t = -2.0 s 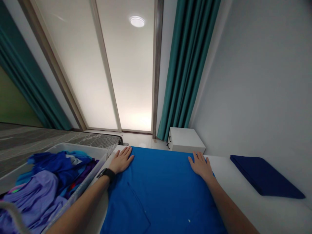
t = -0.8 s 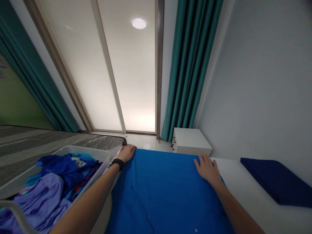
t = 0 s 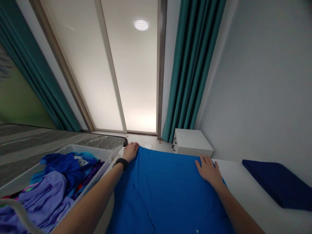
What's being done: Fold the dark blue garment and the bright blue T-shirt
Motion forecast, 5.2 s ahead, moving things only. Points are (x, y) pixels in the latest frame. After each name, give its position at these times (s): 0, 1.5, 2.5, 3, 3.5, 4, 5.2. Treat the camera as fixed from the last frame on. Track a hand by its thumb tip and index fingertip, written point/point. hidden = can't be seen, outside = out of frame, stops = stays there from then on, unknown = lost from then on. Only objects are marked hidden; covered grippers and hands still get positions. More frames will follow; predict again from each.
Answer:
bright blue T-shirt: (169, 193) (174, 195) (174, 195) (173, 195) (172, 196) (171, 197) (174, 199)
left hand: (138, 146)/(139, 146) (136, 152)/(139, 150) (141, 145)/(143, 141) (148, 131)/(151, 130) (160, 151)/(161, 150) (160, 171)/(163, 166) (131, 156)/(133, 155)

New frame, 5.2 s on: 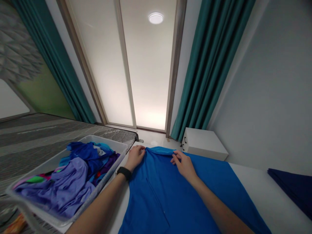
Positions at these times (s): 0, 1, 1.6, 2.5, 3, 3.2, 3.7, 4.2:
bright blue T-shirt: (185, 198) (186, 194) (186, 193) (185, 195) (180, 193) (180, 191) (180, 191) (177, 187)
left hand: (144, 150)/(145, 149) (146, 154)/(148, 152) (148, 144)/(147, 145) (145, 146)/(148, 147) (162, 164)/(162, 163) (182, 166)/(183, 165) (209, 167)/(211, 171) (209, 166)/(211, 171)
right hand: (173, 155)/(171, 154) (167, 129)/(166, 129) (168, 131)/(167, 132) (164, 168)/(161, 168) (181, 170)/(174, 168) (198, 169)/(191, 166) (222, 175)/(214, 168) (223, 159)/(220, 157)

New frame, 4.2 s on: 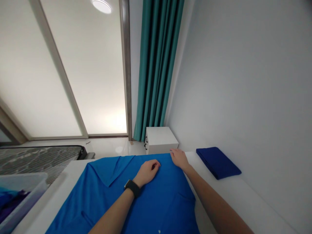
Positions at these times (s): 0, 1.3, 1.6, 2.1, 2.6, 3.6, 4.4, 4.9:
bright blue T-shirt: (134, 197) (134, 197) (135, 198) (136, 200) (136, 204) (138, 194) (138, 192) (135, 207)
left hand: (158, 165)/(161, 168) (159, 166)/(160, 170) (159, 166)/(160, 170) (158, 166)/(160, 170) (144, 168)/(145, 164) (91, 150)/(92, 148) (96, 139)/(94, 138) (73, 169)/(74, 167)
right hand: (171, 152)/(169, 151) (173, 154)/(172, 156) (168, 155)/(168, 155) (167, 156)/(165, 153) (166, 157)/(164, 155) (173, 142)/(171, 143) (170, 138)/(170, 137) (180, 159)/(177, 158)

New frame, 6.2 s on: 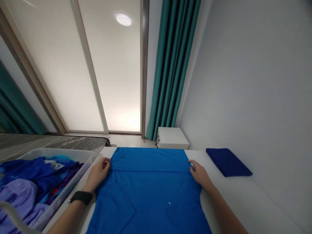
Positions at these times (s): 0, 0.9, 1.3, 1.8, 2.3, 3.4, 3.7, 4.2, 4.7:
bright blue T-shirt: (150, 190) (151, 190) (148, 188) (149, 186) (150, 183) (150, 183) (151, 184) (150, 184) (151, 181)
left hand: (110, 162)/(110, 161) (110, 161)/(111, 162) (104, 159)/(110, 162) (104, 160)/(110, 162) (115, 153)/(115, 151) (117, 152)/(119, 151) (116, 151)/(119, 151) (122, 151)/(123, 151) (116, 149)/(116, 152)
right hand: (191, 167)/(188, 162) (180, 165)/(176, 163) (124, 166)/(121, 167) (119, 156)/(119, 157) (125, 148)/(125, 150) (139, 140)/(136, 140) (140, 139)/(138, 139) (139, 138)/(137, 138) (115, 158)/(112, 159)

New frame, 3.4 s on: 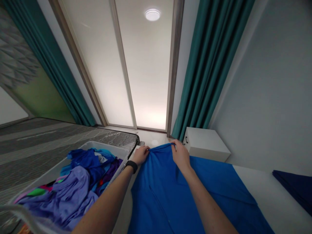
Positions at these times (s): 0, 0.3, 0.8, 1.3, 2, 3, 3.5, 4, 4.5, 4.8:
left hand: (148, 152)/(150, 151) (148, 151)/(150, 152) (154, 153)/(155, 152) (148, 149)/(148, 152) (150, 145)/(148, 150) (150, 146)/(148, 149) (149, 146)/(148, 149) (148, 147)/(148, 148) (157, 158)/(157, 150) (155, 158)/(153, 149)
right hand: (173, 145)/(170, 144) (175, 143)/(172, 142) (174, 142)/(171, 142) (150, 162)/(147, 162) (148, 172)/(145, 172) (145, 177)/(140, 168) (164, 170)/(164, 159) (195, 165)/(197, 156) stops

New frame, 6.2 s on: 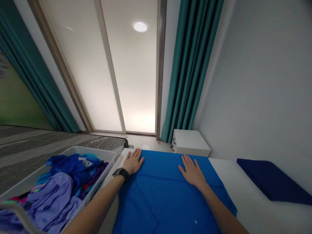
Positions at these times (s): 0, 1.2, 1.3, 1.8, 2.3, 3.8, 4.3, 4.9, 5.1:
left hand: (143, 158)/(142, 151) (175, 171)/(174, 161) (174, 171)/(174, 161) (194, 176)/(194, 166) (197, 180)/(196, 169) stops
right hand: (179, 166)/(182, 156) (222, 172)/(214, 165) (223, 173)/(215, 167) (217, 174)/(210, 168) (219, 175)/(214, 169) (219, 174)/(220, 178) (209, 156)/(208, 159) (207, 155)/(208, 155) (198, 158)/(196, 153)

